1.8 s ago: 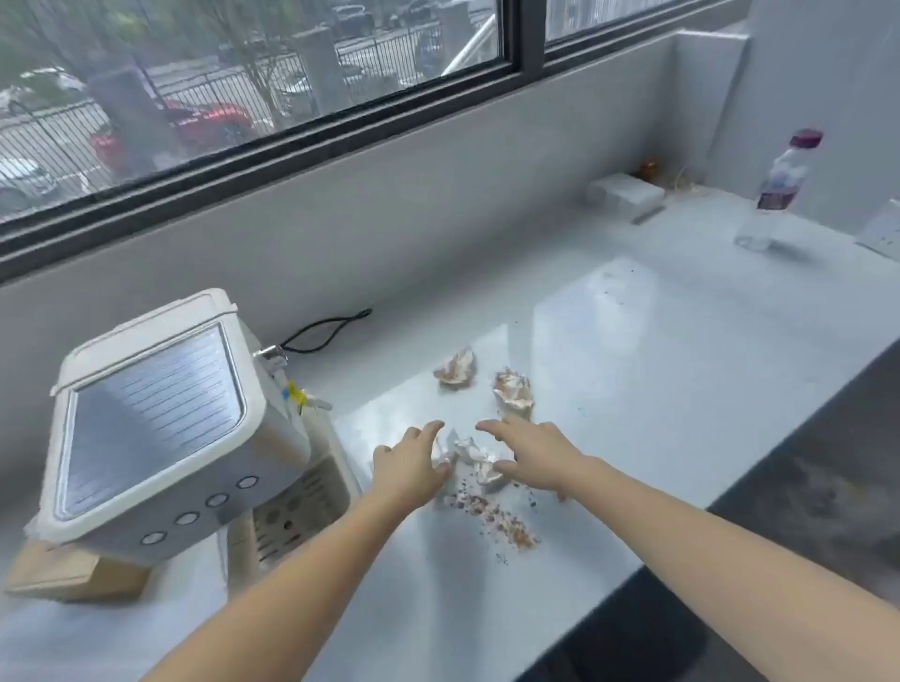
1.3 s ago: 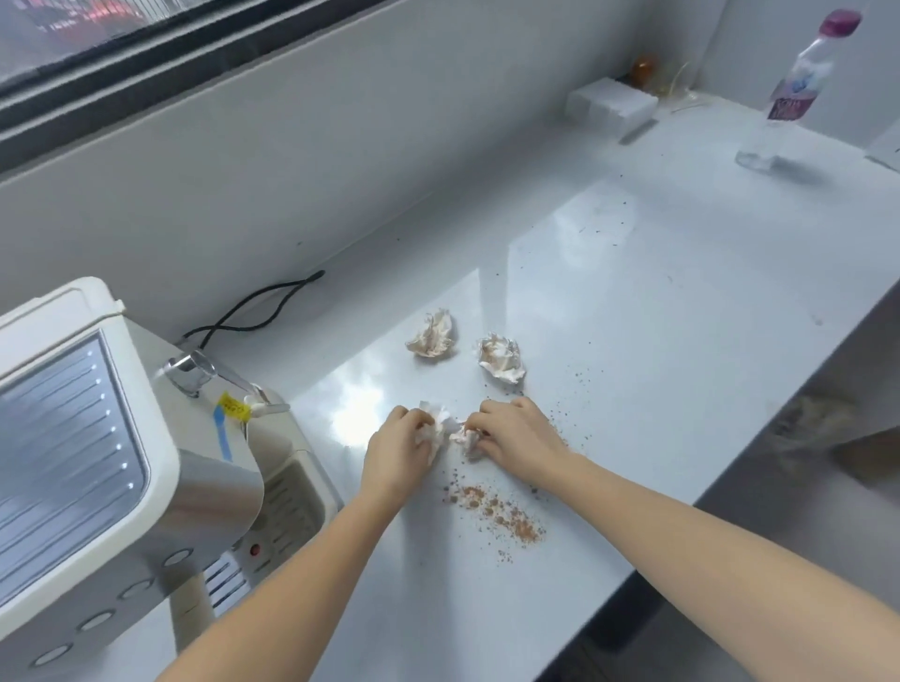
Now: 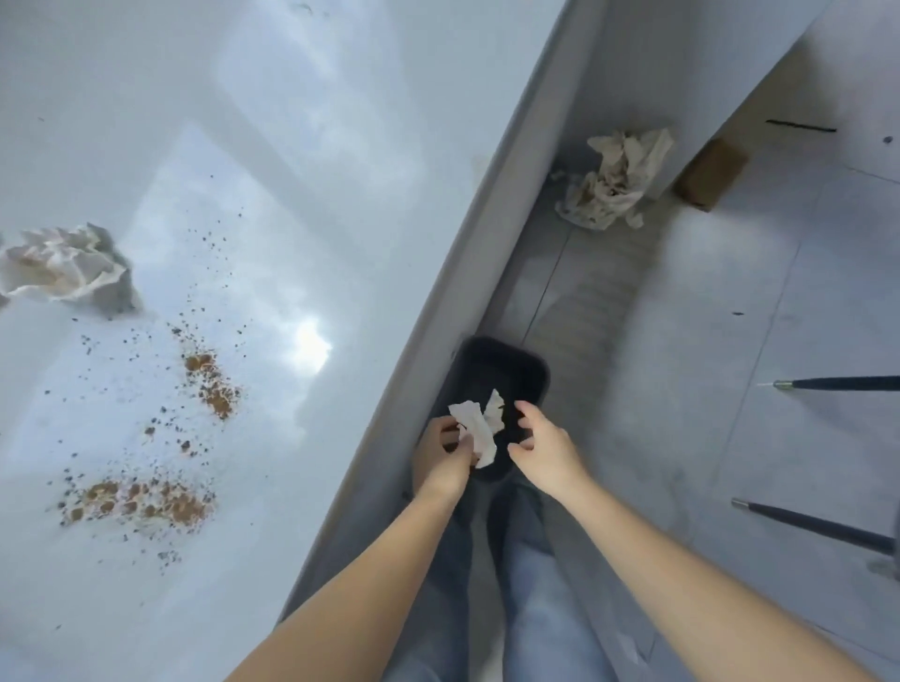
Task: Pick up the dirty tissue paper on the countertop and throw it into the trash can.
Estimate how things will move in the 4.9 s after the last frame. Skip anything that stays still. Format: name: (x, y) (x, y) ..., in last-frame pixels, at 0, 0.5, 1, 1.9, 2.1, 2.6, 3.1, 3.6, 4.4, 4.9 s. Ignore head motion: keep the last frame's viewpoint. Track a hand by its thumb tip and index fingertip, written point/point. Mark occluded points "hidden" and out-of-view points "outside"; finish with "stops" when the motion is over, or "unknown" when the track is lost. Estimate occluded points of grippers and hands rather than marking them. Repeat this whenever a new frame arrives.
crumpled stained tissue: outside outside outside outside outside outside (460, 343) (469, 392) hidden hidden
crumpled stained tissue: (66, 267) (66, 267) (66, 267) (74, 267) (88, 283) (51, 218) (449, 233) (496, 383) hidden hidden
left hand: (468, 435)/(461, 419) (538, 411)/(512, 349) (436, 323)/(358, 191) outside outside outside (447, 393)/(451, 388) (479, 436)/(471, 410) (625, 269)/(566, 155) unknown
right hand: (513, 444)/(511, 404) (511, 406)/(527, 355) (395, 260)/(370, 182) (91, 306)/(78, 283) (101, 293)/(102, 293) (75, 250)/(46, 220) (478, 263)/(467, 248) (524, 422)/(518, 379) (591, 248)/(582, 155) unknown

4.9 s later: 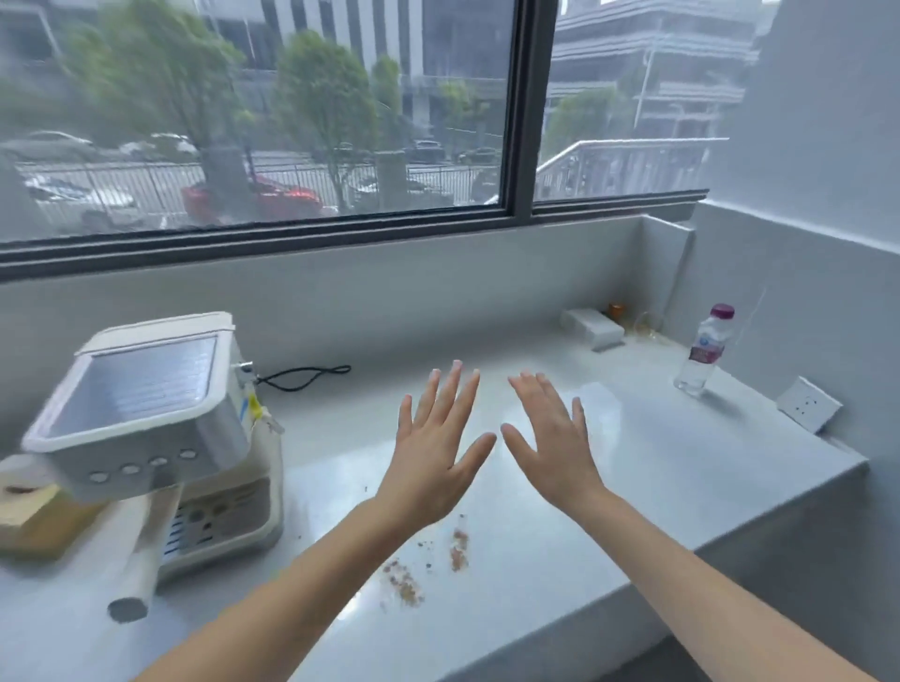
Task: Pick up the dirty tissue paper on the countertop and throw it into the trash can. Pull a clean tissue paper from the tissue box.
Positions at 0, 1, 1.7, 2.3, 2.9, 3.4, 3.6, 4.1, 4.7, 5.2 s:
left hand: (490, 429)/(477, 368) outside outside outside outside outside outside outside outside outside
right hand: (506, 422)/(511, 374) outside outside outside (24, 476)/(7, 472) (17, 418)/(9, 399) outside outside (7, 484)/outside outside

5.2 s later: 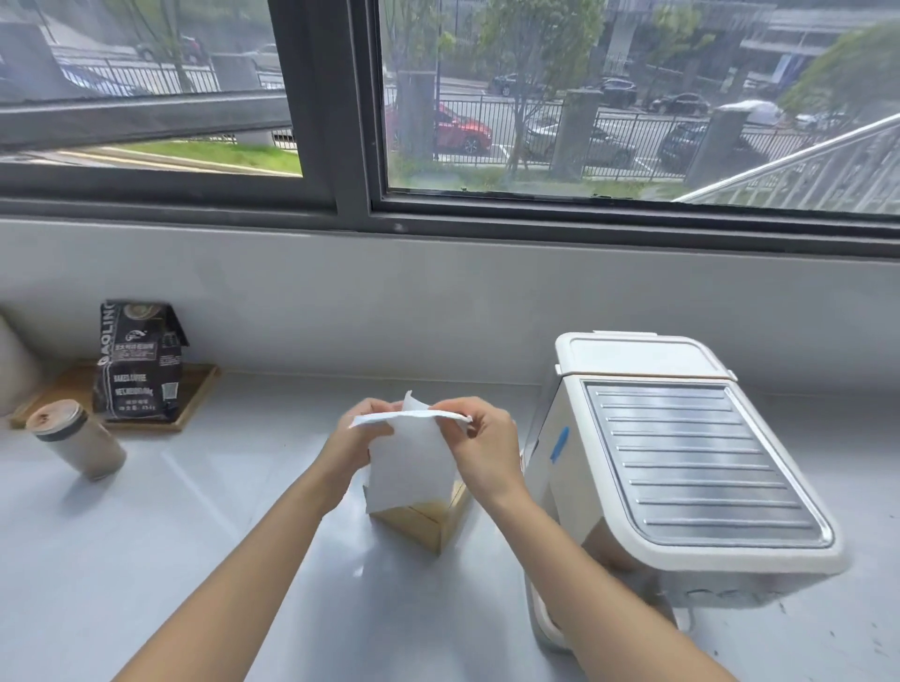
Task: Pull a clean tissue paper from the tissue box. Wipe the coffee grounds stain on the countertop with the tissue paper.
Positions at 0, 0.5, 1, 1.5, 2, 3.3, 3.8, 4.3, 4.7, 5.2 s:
white tissue sheets: (412, 456) (468, 498) outside outside outside outside outside outside outside outside
left hand: (397, 429)/(399, 421) (453, 494)/(468, 464) (710, 622)/(750, 581) outside outside outside outside outside outside outside
right hand: (436, 414)/(426, 415) (503, 436)/(494, 459) (887, 662)/(859, 662) outside outside outside outside outside outside outside

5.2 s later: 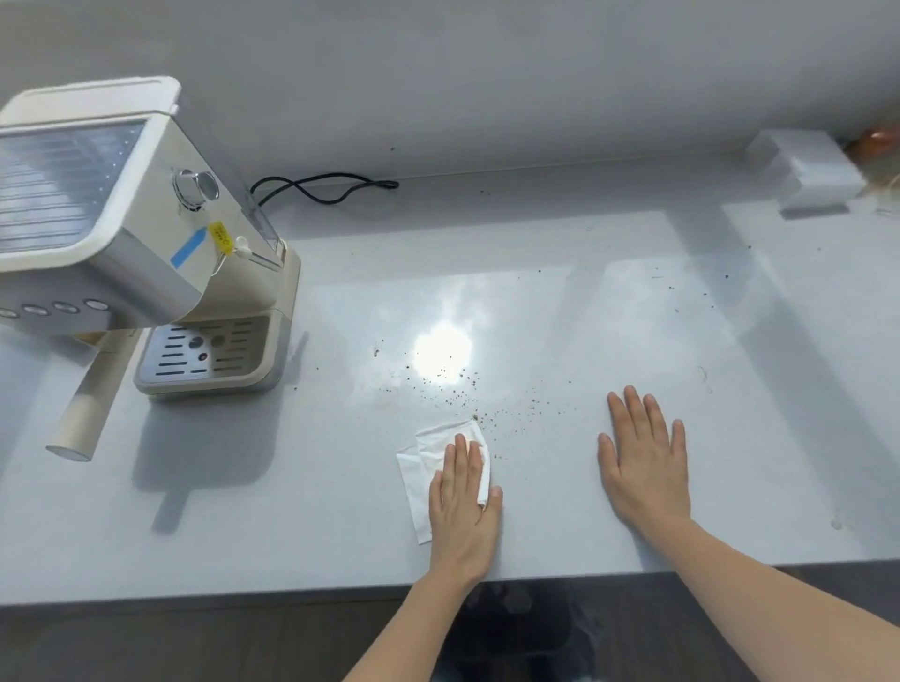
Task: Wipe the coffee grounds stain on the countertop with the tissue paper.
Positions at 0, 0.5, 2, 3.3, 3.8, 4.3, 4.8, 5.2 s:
white tissue sheets: (442, 475) (362, 464) (423, 494) (397, 489) (395, 491) (314, 435) (336, 352) (444, 363)
left hand: (487, 481)/(468, 433) (346, 478)/(348, 459) (457, 503)/(424, 467) (405, 494)/(400, 443) (410, 510)/(418, 464) (320, 434)/(300, 399) (349, 360)/(344, 327) (450, 387)/(465, 349)

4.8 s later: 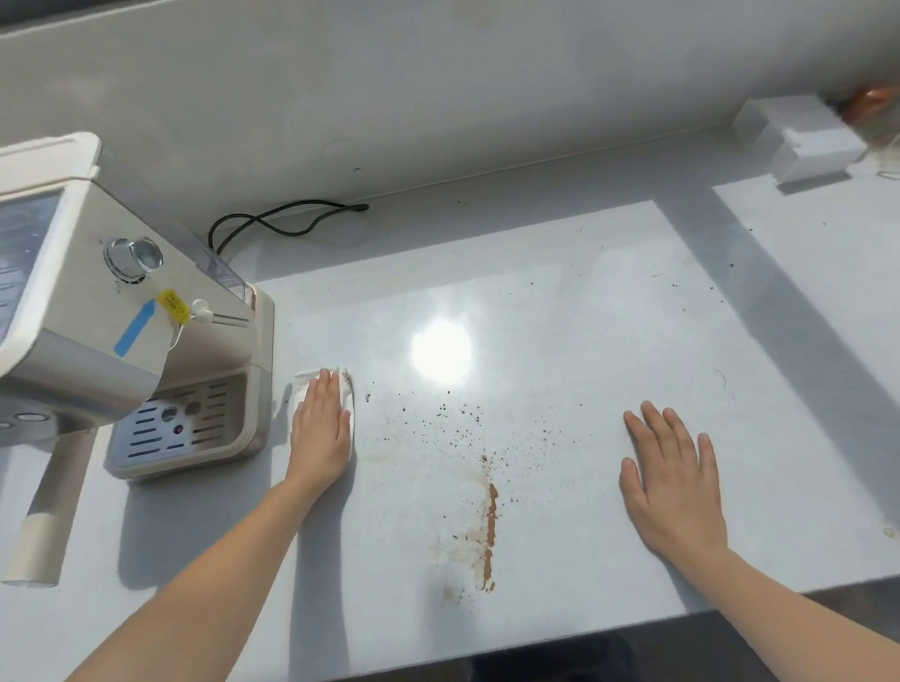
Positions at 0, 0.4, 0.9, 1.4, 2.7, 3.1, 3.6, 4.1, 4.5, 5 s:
white tissue sheets: (325, 401) (442, 402) (501, 477) (409, 417) (310, 481) (309, 499) (286, 511) (428, 510) (510, 531) (468, 491)
left hand: (340, 408)/(330, 372) (453, 426)/(464, 383) (499, 504)/(530, 476) (395, 430)/(419, 396) (313, 503)/(310, 456) (317, 521)/(310, 471) (283, 511)/(268, 472) (445, 525)/(441, 474) (518, 553)/(534, 506) (449, 507)/(466, 467)

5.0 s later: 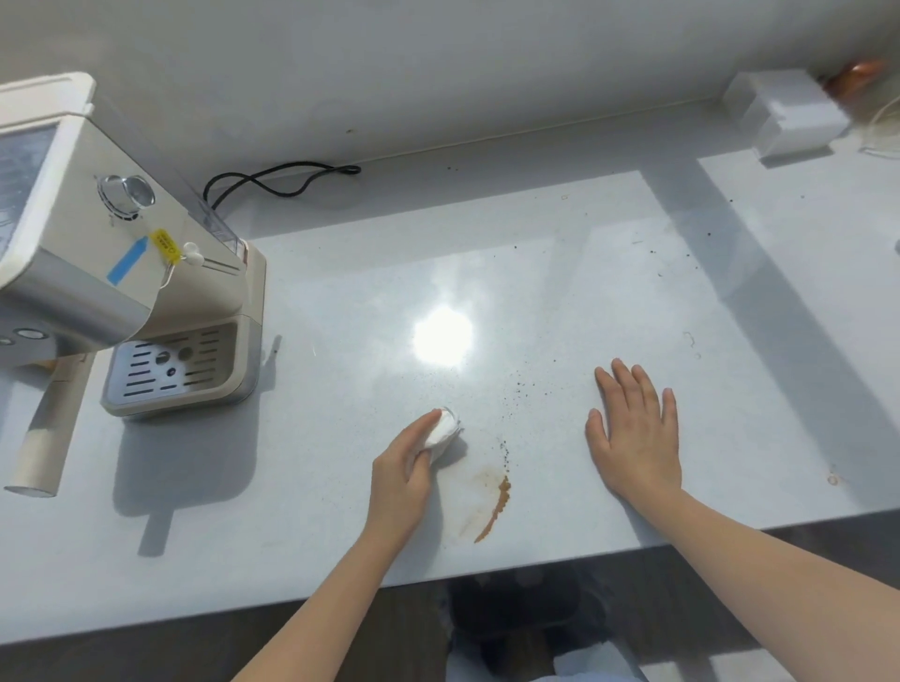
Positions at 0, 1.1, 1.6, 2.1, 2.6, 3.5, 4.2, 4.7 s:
white tissue sheets: (442, 433) (397, 459) (248, 468) (401, 455) (413, 334) (567, 457) (542, 499) (509, 405)
left hand: (424, 448)/(440, 410) (419, 502)/(388, 450) (276, 490)/(237, 464) (425, 492)/(390, 448) (420, 361)/(406, 325) (527, 496)/(570, 453) (508, 550)/(544, 491) (495, 445)/(509, 399)

